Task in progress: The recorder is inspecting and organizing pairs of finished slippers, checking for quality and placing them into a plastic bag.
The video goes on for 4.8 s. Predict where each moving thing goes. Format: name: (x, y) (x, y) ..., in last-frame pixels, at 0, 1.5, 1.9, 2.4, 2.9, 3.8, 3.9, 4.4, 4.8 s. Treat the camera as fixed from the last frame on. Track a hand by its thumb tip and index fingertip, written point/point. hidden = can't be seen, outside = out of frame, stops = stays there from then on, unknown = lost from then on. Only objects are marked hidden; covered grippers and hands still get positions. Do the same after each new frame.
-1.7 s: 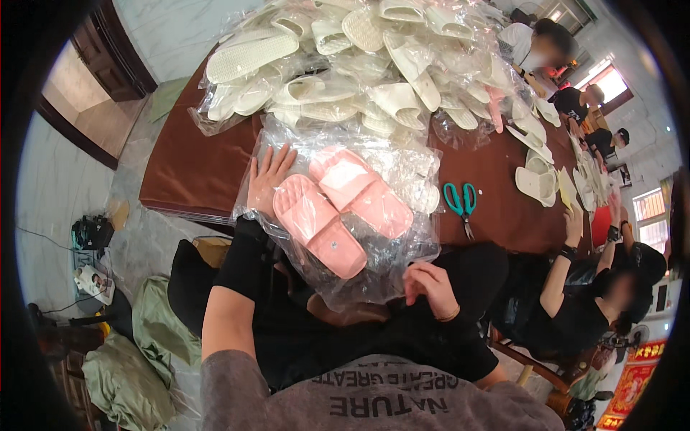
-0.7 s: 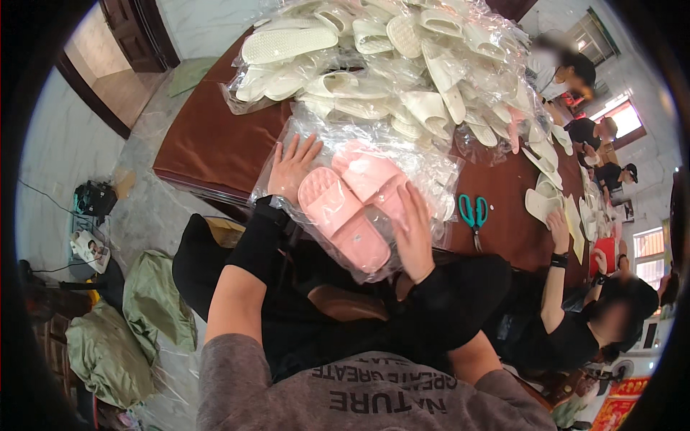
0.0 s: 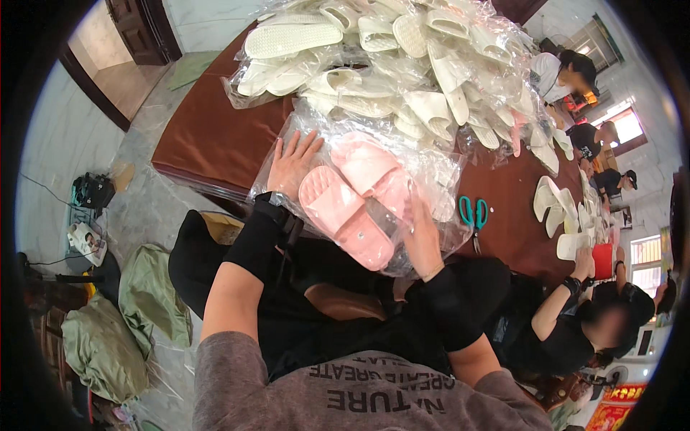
pair of pink slippers: (359, 201) (364, 182) (345, 181) (346, 181) (455, 223) (549, 204) stops
clear plastic bag: (361, 205) (359, 190) (347, 190) (348, 189) (368, 190) (388, 187) stops
pair of white slippers: (439, 189) (439, 189) (439, 189) (439, 189) (439, 189) (439, 189) (439, 189) (425, 183) (462, 192)
left hand: (317, 164)/(319, 138) (314, 163)/(313, 136) (291, 144)/(294, 129) (315, 161)/(314, 135) (316, 167)/(312, 140) stops
right hand: (406, 220)/(411, 194) (405, 191)/(406, 195) (389, 187)/(391, 185) (386, 189)/(390, 188) (494, 218)/(487, 217) (453, 170)/(463, 170) (454, 174)/(456, 175) (441, 178)/(434, 176) (486, 188)/(494, 194)

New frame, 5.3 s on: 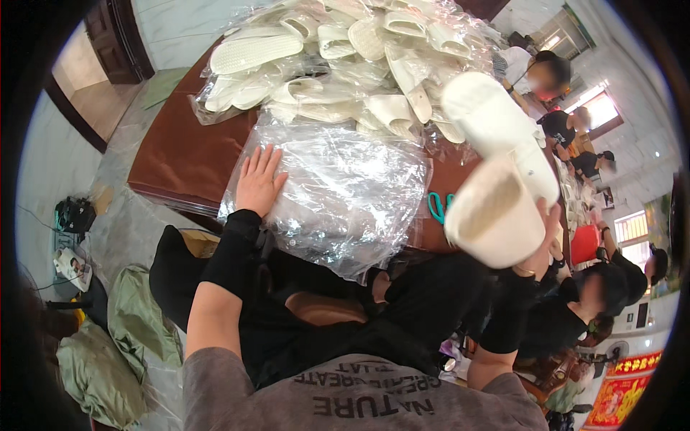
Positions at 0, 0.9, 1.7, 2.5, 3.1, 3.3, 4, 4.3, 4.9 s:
pair of white slippers: (499, 172) (516, 186) (511, 167) stops
pair of white slippers: (409, 80) (409, 80) (409, 80) (441, 87) (292, 182) (290, 182) (290, 188) (292, 182) (340, 181)
clear plastic bag: hidden (409, 88) (409, 88) (451, 91) (298, 189) (302, 196) (298, 196) (294, 191) (313, 189)
left hand: (283, 174)/(277, 150) (278, 177)/(275, 152) (277, 177)/(273, 152) (282, 177)/(275, 153) (277, 185)/(275, 161) (278, 184)/(275, 160) (277, 182)/(273, 157) (278, 179)/(272, 154) (235, 150)/(229, 133)
right hand: (539, 202)/(540, 196) (549, 210)/(555, 213) (419, 193)/(419, 180) (451, 84)/(447, 87) (320, 220)/(316, 209) (340, 216)/(338, 198) (316, 202)/(318, 186) (314, 204)/(308, 191) (372, 197)/(365, 185)

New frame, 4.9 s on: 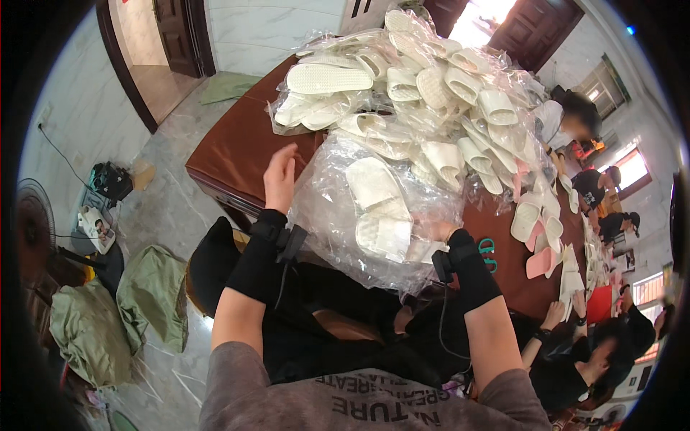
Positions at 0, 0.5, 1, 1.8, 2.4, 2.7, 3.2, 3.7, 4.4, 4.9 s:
pair of white slippers: (386, 213) (405, 209) (413, 219) (339, 219) (498, 256) (563, 225) (548, 251) stops
clear plastic bag: (361, 215) (368, 225) (373, 229) (383, 224) stops
white slipper: hidden hidden hidden hidden hidden (515, 140) (515, 140) (515, 140) (550, 194) (534, 214)
white slipper: hidden hidden hidden hidden hidden (494, 144) (494, 144) (494, 144) (535, 188) (496, 212)
clear plastic bag: hidden hidden hidden hidden hidden (512, 145) (512, 145) (512, 145) (544, 195) (516, 206)
left hand: (301, 164)/(299, 147) (307, 214)/(314, 211) (351, 203)/(350, 179) (343, 205)/(347, 181) (341, 205)/(340, 179) (339, 207)/(338, 180) (340, 208)/(339, 182) (343, 208)/(339, 183) (346, 206)/(342, 181) (350, 204)/(345, 180)
right hand: (412, 233)/(407, 221) (434, 229)/(432, 205) (445, 243)/(444, 223) (343, 247)/(349, 239) (505, 265)/(503, 263) (551, 219)/(561, 220) (512, 156)/(535, 156) (513, 158)/(510, 153) (581, 200)/(576, 203) (574, 157)/(564, 151)

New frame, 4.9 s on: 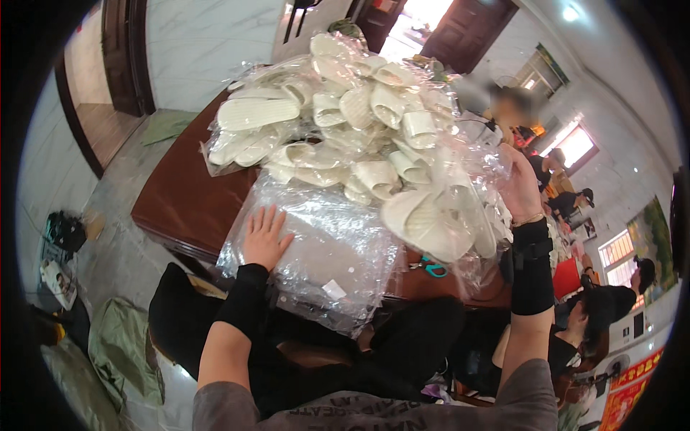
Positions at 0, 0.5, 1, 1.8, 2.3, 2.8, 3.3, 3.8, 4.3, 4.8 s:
white slipper: (471, 215) (335, 236) (335, 236) (330, 243) (333, 247) (334, 223) (318, 224) (320, 224) (328, 238) (410, 248)
white slipper: (426, 224) (321, 276) (321, 276) (321, 276) (321, 276) (321, 276) (321, 276) (321, 276) (321, 266) (407, 284)
clear plastic bag: (453, 210) (338, 252) (336, 259) (331, 261) (330, 260) (327, 254) (316, 251) (311, 247) stops
left hand: (290, 235)/(282, 212) (289, 237)/(281, 215) (288, 235)/(281, 213) (288, 237)/(282, 213) (289, 236)/(283, 213) (287, 234)/(275, 208) (266, 235)/(260, 234) (238, 232)/(239, 222) (264, 233)/(268, 217) (266, 235)/(268, 216)
right hand: (507, 152)/(495, 148) (431, 205)/(424, 205) (386, 264)/(386, 250) (358, 288)/(359, 251) (363, 285)/(371, 252) (359, 251)/(357, 240) (340, 239)/(341, 232) (341, 237)/(344, 229) (338, 269)/(334, 263) (437, 267)/(430, 259)

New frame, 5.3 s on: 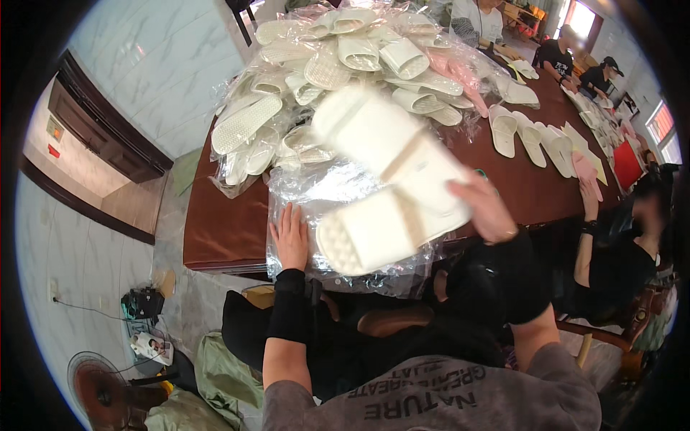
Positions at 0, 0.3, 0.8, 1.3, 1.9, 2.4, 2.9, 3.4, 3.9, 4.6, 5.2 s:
white slipper: (390, 145) (365, 191) (364, 200) (364, 200) (364, 200) (364, 200) (364, 200) (364, 200) (364, 200) (377, 195) (369, 192)
white slipper: (388, 224) (373, 238) (378, 245) (378, 245) (378, 245) (378, 245) (378, 245) (378, 245) (378, 245) (403, 243) (422, 255)
teal scissors: (481, 175) (481, 175) (474, 189) (458, 195) (469, 185) (365, 269) (383, 246) (474, 190) (473, 192) stops
left hand: (304, 225)/(298, 208) (300, 226)/(297, 210) (307, 247)/(307, 233) (322, 251)/(328, 234) (334, 242)/(331, 238) (329, 234)/(326, 232) (312, 222)/(312, 221) (181, 327)/(181, 323) (235, 314)/(230, 314) (366, 213)/(334, 188) (374, 230)/(357, 186)
right hand: (453, 186)/(443, 174) (403, 206)/(411, 198) (482, 192)/(476, 182) (462, 199)/(462, 184) (474, 183)/(467, 174) (377, 246)/(351, 270) (384, 232)/(373, 236) (474, 187)/(473, 169) (444, 194)/(442, 188) (408, 243)/(403, 224) (435, 258)/(416, 258)

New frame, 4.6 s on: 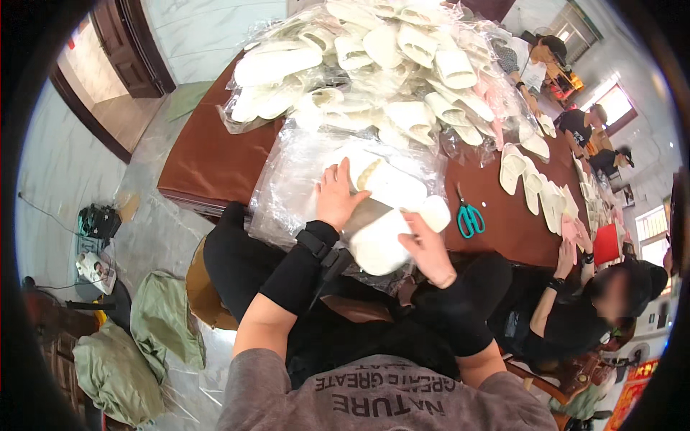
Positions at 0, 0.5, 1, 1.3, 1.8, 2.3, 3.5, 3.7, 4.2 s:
white slipper: (383, 181) (384, 174) (364, 193) (355, 172) (398, 205) (456, 205) (524, 190) stops
white slipper: (397, 235) (421, 251) (433, 229) (412, 249) (406, 265) (461, 220) (525, 197) stops
bagged pair of white slippers: (408, 122) (408, 122) (408, 122) (408, 122) (408, 122) (408, 122) (408, 122) (408, 122) (402, 138)
left hand: (365, 195)/(342, 160) (374, 213)/(375, 164) (346, 200)/(351, 155) (344, 199)/(348, 154) (370, 218)/(368, 165) (382, 234)/(378, 199) (334, 202)/(331, 175) (336, 202)/(330, 173) (343, 199)/(334, 173)
right hand: (401, 237)/(402, 217) (431, 259)/(415, 252) (440, 235)/(430, 230) (427, 274)/(422, 269) (411, 276)/(412, 271) (471, 231)/(470, 227) (399, 206)/(401, 185) (402, 191)/(401, 177) (415, 126)/(416, 117)

